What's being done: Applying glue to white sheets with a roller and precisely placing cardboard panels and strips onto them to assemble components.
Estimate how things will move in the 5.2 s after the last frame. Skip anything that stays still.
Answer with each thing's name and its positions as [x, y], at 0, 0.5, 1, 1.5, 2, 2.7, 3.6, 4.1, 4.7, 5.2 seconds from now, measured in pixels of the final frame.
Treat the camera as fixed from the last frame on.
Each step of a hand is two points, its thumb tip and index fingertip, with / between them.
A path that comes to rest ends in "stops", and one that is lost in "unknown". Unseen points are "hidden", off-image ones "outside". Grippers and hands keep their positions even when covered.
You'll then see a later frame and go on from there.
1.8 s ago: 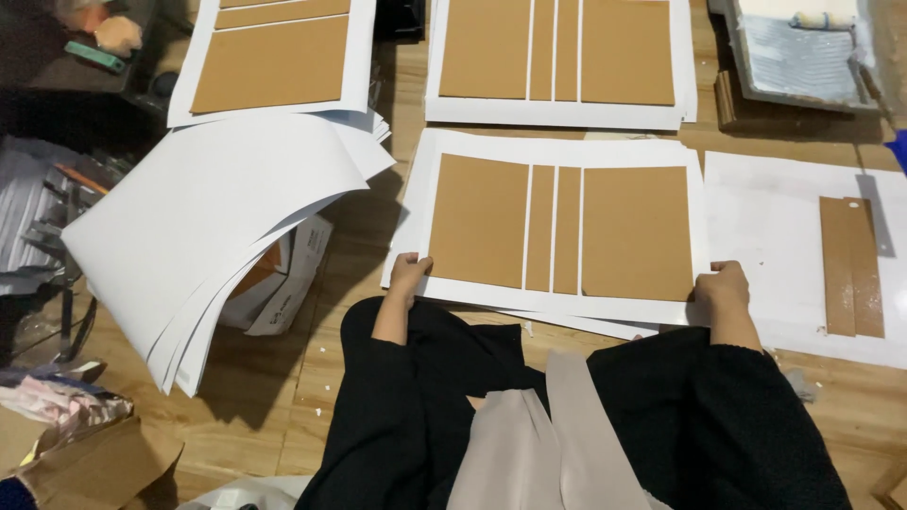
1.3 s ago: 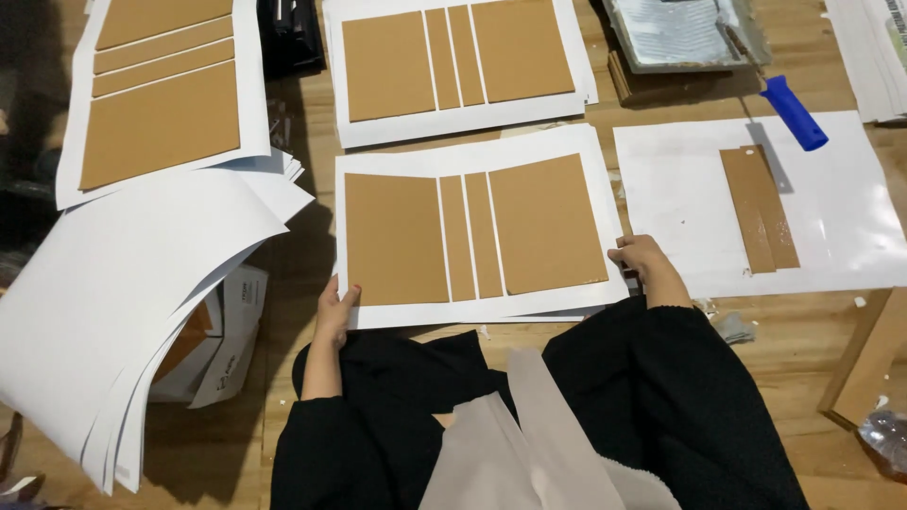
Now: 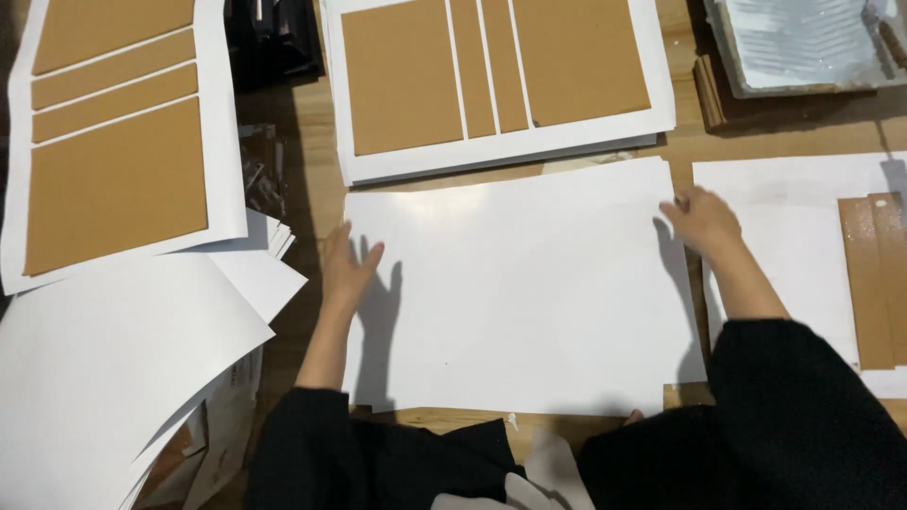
stack of glossy white sheets: [510, 290] [526, 281] [523, 299] [513, 308] [526, 298] [559, 310] stops
left hand: [380, 248]/[348, 224] [409, 338]/[364, 317] [512, 416]/[505, 352] [463, 378]/[400, 345] [407, 374]/[370, 364] [443, 387]/[385, 375] [426, 393]/[375, 369] [432, 381]/[383, 356] [437, 390]/[390, 366] [446, 391]/[402, 365]
right hand: [667, 209]/[681, 207] [663, 257]/[694, 247] [494, 231]/[508, 180] [579, 248]/[612, 213] [664, 297]/[698, 289] outside outside unknown

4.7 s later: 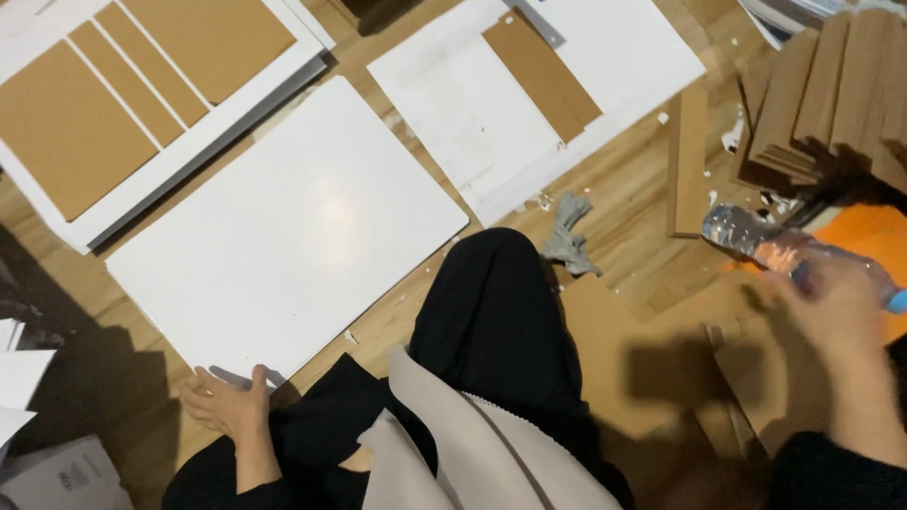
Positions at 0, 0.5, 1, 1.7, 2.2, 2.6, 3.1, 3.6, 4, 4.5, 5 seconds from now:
brown rectangular cardboard panel: [631, 380] [631, 380] [626, 386] [550, 161] [490, 150] [496, 148] [493, 144] [492, 139] [477, 120] stops
left hand: [259, 368]/[199, 370] [265, 364]/[210, 363] [267, 362]/[214, 360] [352, 267]/[317, 238] [452, 240]/[441, 204] [496, 229]/[467, 183] [490, 224]/[469, 185] [493, 224]/[473, 186] [488, 213]/[467, 178] [417, 275]/[402, 242] [418, 294]/[416, 271]
right hand: [772, 278]/[777, 270] [617, 364]/[642, 329] [631, 370]/[658, 353] [618, 128]/[617, 113] [540, 111]/[548, 101] [561, 185]/[572, 167] [562, 181]/[570, 172] [560, 180]/[568, 171] [518, 13]/outside [500, 28]/outside [549, 75]/[537, 26]

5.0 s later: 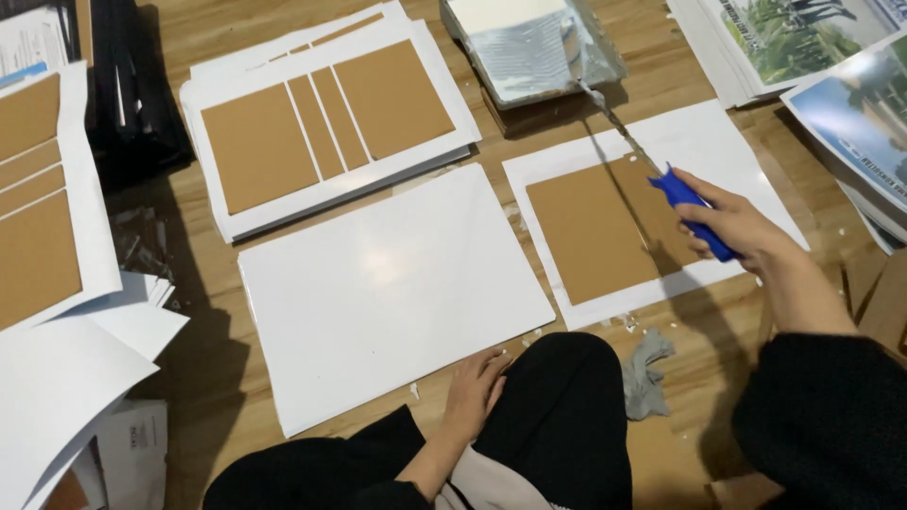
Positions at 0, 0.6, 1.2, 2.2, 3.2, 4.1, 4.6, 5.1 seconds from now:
glue roller with blue handle: [631, 142] [664, 335] [690, 377] [718, 389] [739, 360] [713, 224] [796, 342] [677, 234]
left hand: [505, 381]/[508, 358] [489, 389]/[497, 368] [483, 390]/[488, 372] [482, 401]/[486, 380] [470, 392]/[473, 372] [466, 392]/[465, 371] stops
right hand: [682, 218]/[676, 173] [748, 445]/[726, 391] [785, 505]/[753, 440] outside/[798, 460] [841, 481]/[814, 419] [793, 296]/[768, 256] outside/[891, 408] [760, 305]/[731, 263]

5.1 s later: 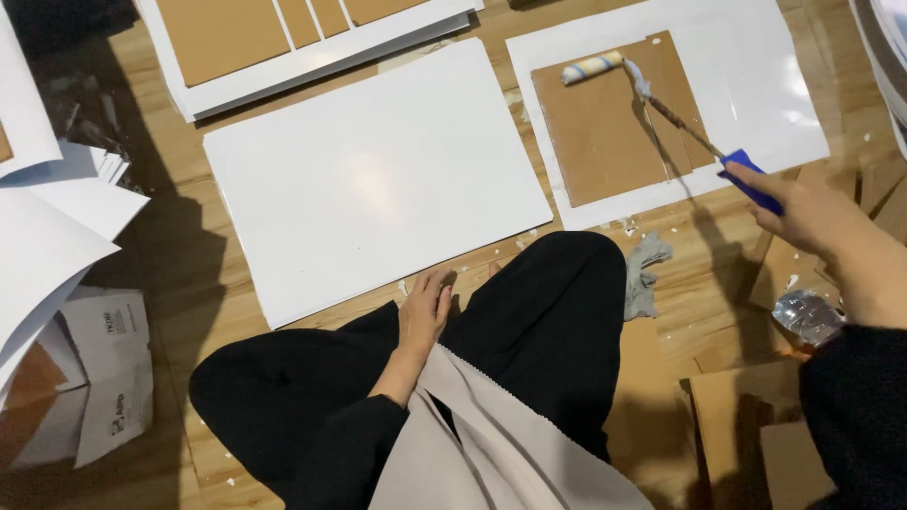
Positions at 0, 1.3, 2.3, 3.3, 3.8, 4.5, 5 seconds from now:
glue roller with blue handle: [689, 130] [664, 166] [651, 181] [710, 146] [738, 241] [760, 144] [773, 177]
left hand: [447, 290]/[447, 269] [440, 288]/[438, 264] [421, 288]/[422, 268] [416, 286]/[414, 265] stops
right hand: [760, 214]/[739, 168] [727, 264]/[709, 212] [723, 287]/[699, 230] [778, 232]/[766, 181] [816, 346]/[804, 292] [844, 236]/[827, 179] [860, 283]/[841, 219]

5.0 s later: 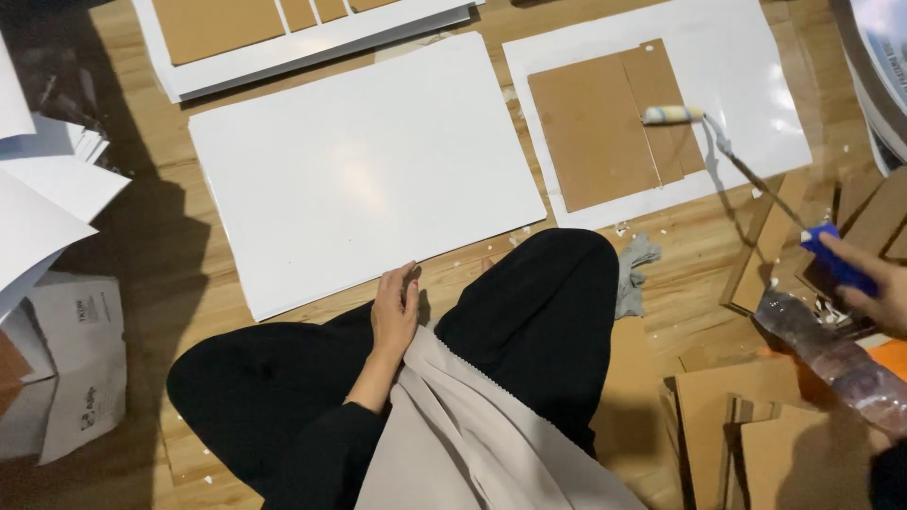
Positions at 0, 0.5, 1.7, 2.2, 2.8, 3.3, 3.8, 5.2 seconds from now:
brown rectangular cardboard panel: [594, 133] [594, 133] [594, 133] [594, 133] [594, 133] [594, 133] [594, 133] [626, 102]
glue roller with blue handle: [765, 190] [759, 262] [734, 277] [668, 156] [645, 219] outside outside outside
left hand: [413, 285]/[411, 263] [415, 283]/[416, 263] [417, 284]/[415, 263] [416, 284]/[413, 262] [414, 282]/[412, 261] [444, 250]/[448, 236] [553, 182]/[563, 192] [525, 194]/[530, 189]
right hand: [844, 295]/[828, 233] [844, 372]/[814, 316] [835, 402]/[812, 339] [726, 254]/[717, 202] [710, 326]/[693, 275] [688, 88]/[701, 26] [690, 26]/[690, 10] [639, 112]/[642, 108]

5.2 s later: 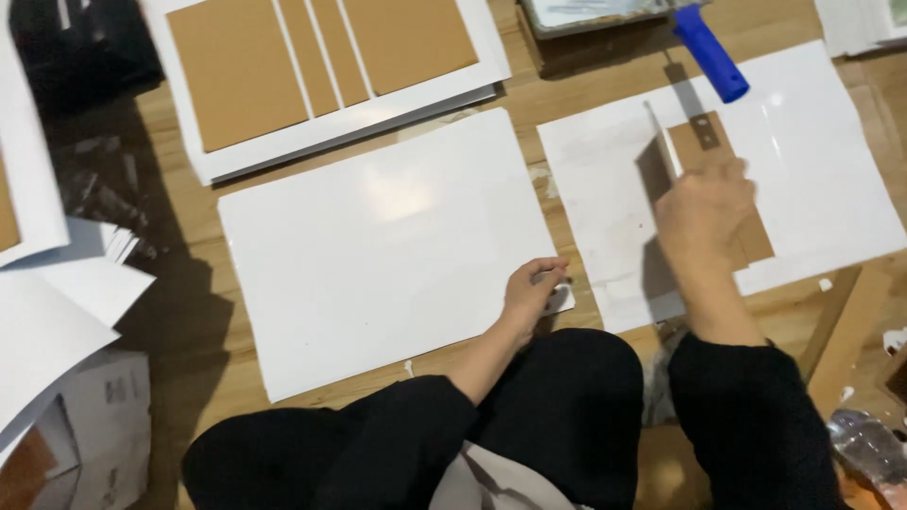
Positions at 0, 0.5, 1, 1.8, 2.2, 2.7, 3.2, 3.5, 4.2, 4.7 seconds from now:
brown rectangular cardboard panel: [672, 177] [415, 199] [336, 254] [337, 258] [337, 261] [340, 265] stops
left hand: [556, 272]/[562, 264] [267, 328]/[272, 319] [270, 315]/[272, 307] [271, 323]/[273, 315] [273, 323]/[273, 314] [271, 324]/[273, 314] [269, 326]/[270, 314] [272, 323]/[273, 313] [278, 323]/[280, 314] [285, 319]/[286, 314]
right hand: [686, 188]/[691, 184] [454, 203]/[462, 203] [365, 248]/[369, 252] [371, 250]/[376, 251] [376, 255]/[375, 257] [379, 259]/[379, 260] [375, 256]/[380, 257] [378, 254]/[382, 257] [375, 254]/[385, 260] [385, 246]/[394, 263]

